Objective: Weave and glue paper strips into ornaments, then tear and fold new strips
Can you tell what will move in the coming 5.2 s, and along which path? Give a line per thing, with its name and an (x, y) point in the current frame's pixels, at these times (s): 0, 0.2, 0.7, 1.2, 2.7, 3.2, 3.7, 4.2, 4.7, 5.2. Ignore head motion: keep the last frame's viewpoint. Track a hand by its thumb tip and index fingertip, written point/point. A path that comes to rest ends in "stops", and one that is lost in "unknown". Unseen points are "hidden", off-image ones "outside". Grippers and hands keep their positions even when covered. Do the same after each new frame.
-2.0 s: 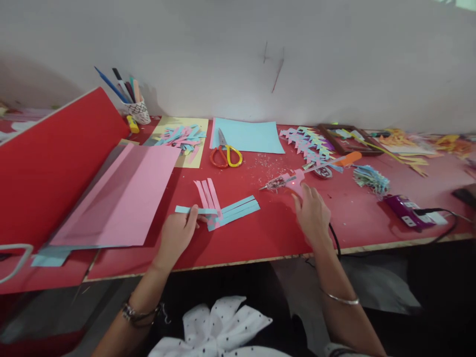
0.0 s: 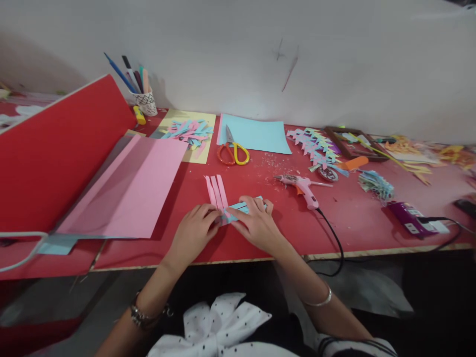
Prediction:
woven pink and blue paper strips: (225, 210) (226, 210) (226, 211) (224, 210) (224, 201) (217, 213) (212, 202) (223, 227) (228, 220) (226, 224)
left hand: (214, 222)/(220, 217) (215, 221)/(221, 217) (215, 221)/(220, 218) (214, 220)/(215, 215) (217, 197)/(214, 194) (210, 219)/(212, 209) (247, 216)/(245, 214) (250, 205)/(245, 210) (247, 195)/(246, 202) (237, 207)/(237, 203)
right hand: (234, 218)/(227, 209) (234, 219)/(230, 210) (256, 208)/(252, 202) (250, 216)/(249, 200) (322, 213)/(317, 205) (305, 205)/(312, 199) (304, 203)/(307, 196) stops

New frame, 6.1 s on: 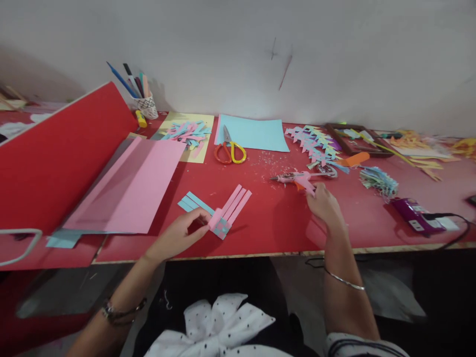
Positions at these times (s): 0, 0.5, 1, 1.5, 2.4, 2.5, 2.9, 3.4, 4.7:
pink hot glue gun: (302, 180) (260, 192) (244, 201) (248, 199) (260, 191) (261, 190) (268, 186) (270, 185) (287, 185)
woven pink and blue paper strips: (220, 219) (215, 225) (211, 228) stops
right hand: (309, 193)/(307, 190) (255, 210)/(266, 194) (245, 215)/(250, 202) (252, 212)/(252, 199) (264, 201)/(263, 191) (265, 200)/(265, 190) (271, 196)/(271, 186) (273, 195)/(274, 186) (220, 206)/(218, 210)

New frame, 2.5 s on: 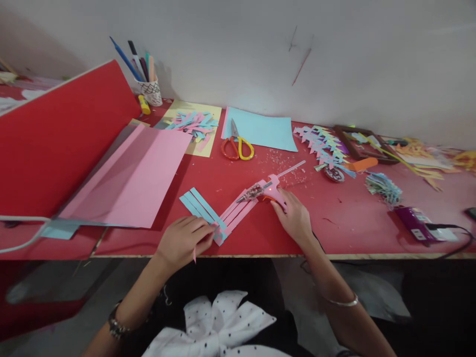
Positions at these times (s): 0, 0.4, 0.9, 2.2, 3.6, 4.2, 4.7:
pink hot glue gun: (269, 189) (276, 186) (278, 184) (299, 185) stops
left hand: (212, 231)/(215, 231) (212, 231)/(215, 231) (212, 231)/(215, 232) (208, 225)/(211, 219) (213, 229)/(215, 229) stops
right hand: (273, 200)/(273, 189) (279, 196)/(278, 186) (281, 195)/(282, 186) (228, 205)/(226, 208) (240, 205)/(230, 197) (237, 198)/(240, 200) (243, 192)/(245, 195)

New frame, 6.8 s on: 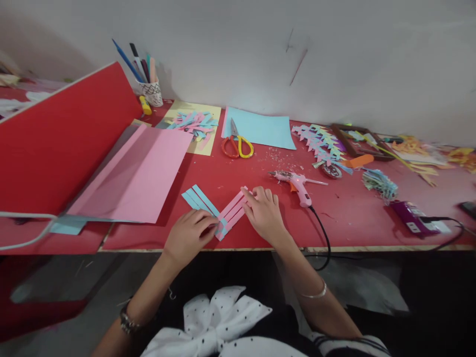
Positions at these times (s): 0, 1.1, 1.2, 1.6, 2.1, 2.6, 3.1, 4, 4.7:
pink hot glue gun: (297, 181) (297, 181) (297, 181) (297, 181) (297, 181) (299, 181) (263, 200) (260, 199) (274, 197)
woven pink and blue paper strips: (222, 220) (222, 208) (222, 207) (227, 203) (227, 200) (224, 204) stops
left hand: (214, 224)/(218, 224) (215, 212)/(219, 212) (215, 210)/(219, 210) (230, 215)/(231, 208) (228, 206)/(225, 208) (213, 209)/(221, 215) (211, 205)/(218, 214) stops
right hand: (242, 203)/(241, 191) (256, 200)/(249, 193) (259, 200)/(251, 195) (261, 193)/(254, 192) (263, 187)/(258, 182) (303, 198)/(302, 196) (260, 215)/(271, 206) (262, 214)/(266, 203) (277, 210)/(279, 202)

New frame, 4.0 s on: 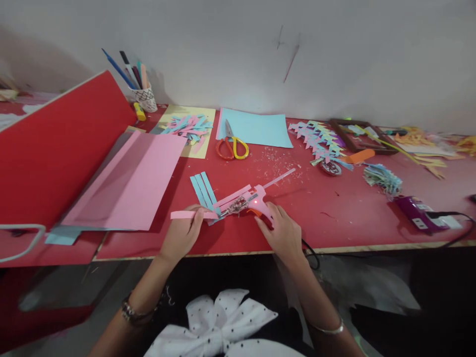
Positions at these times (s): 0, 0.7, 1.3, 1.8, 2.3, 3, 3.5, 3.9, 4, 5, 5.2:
pink hot glue gun: (256, 200) (269, 198) (284, 195) (294, 193) (295, 190) (303, 186) stops
left hand: (203, 208)/(213, 220) (204, 208)/(212, 220) (205, 208)/(213, 220) (204, 209)/(213, 220) (204, 210)/(213, 220) (203, 209)/(214, 218) (210, 221)/(217, 220) (212, 218)/(218, 220) stops
right hand: (258, 216)/(263, 204) (274, 211)/(276, 203) (287, 207)/(289, 199) (297, 205)/(299, 198) (299, 205)/(302, 196) (288, 196)/(300, 188) (224, 206)/(217, 201) (257, 198)/(250, 191) (256, 198)/(249, 191) (235, 225)/(230, 213) (242, 221)/(238, 210)

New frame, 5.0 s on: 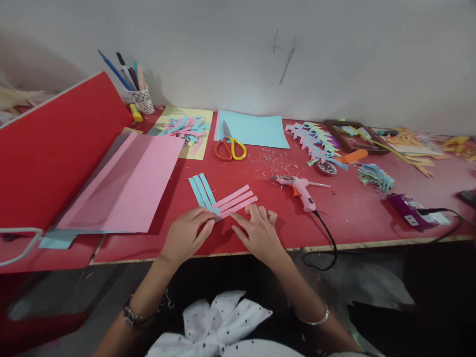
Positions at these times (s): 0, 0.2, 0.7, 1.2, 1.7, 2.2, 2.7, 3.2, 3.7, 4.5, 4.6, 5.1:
left hand: (212, 219)/(218, 220) (213, 220)/(217, 220) (212, 220)/(218, 220) (214, 219)/(217, 222) (214, 220)/(215, 218) (210, 218)/(208, 206) (209, 209)/(207, 201) (210, 205)/(218, 199) (233, 201)/(235, 196) (235, 196)/(233, 201) (235, 199)/(235, 203) (233, 191)/(229, 199)
right hand: (234, 225)/(229, 213) (241, 221)/(237, 210) (251, 214)/(250, 203) (251, 213)/(252, 201) (252, 213)/(254, 201) (221, 220)/(220, 202) (219, 229)/(221, 209) (293, 197)/(294, 192) (304, 199)/(303, 192) stops

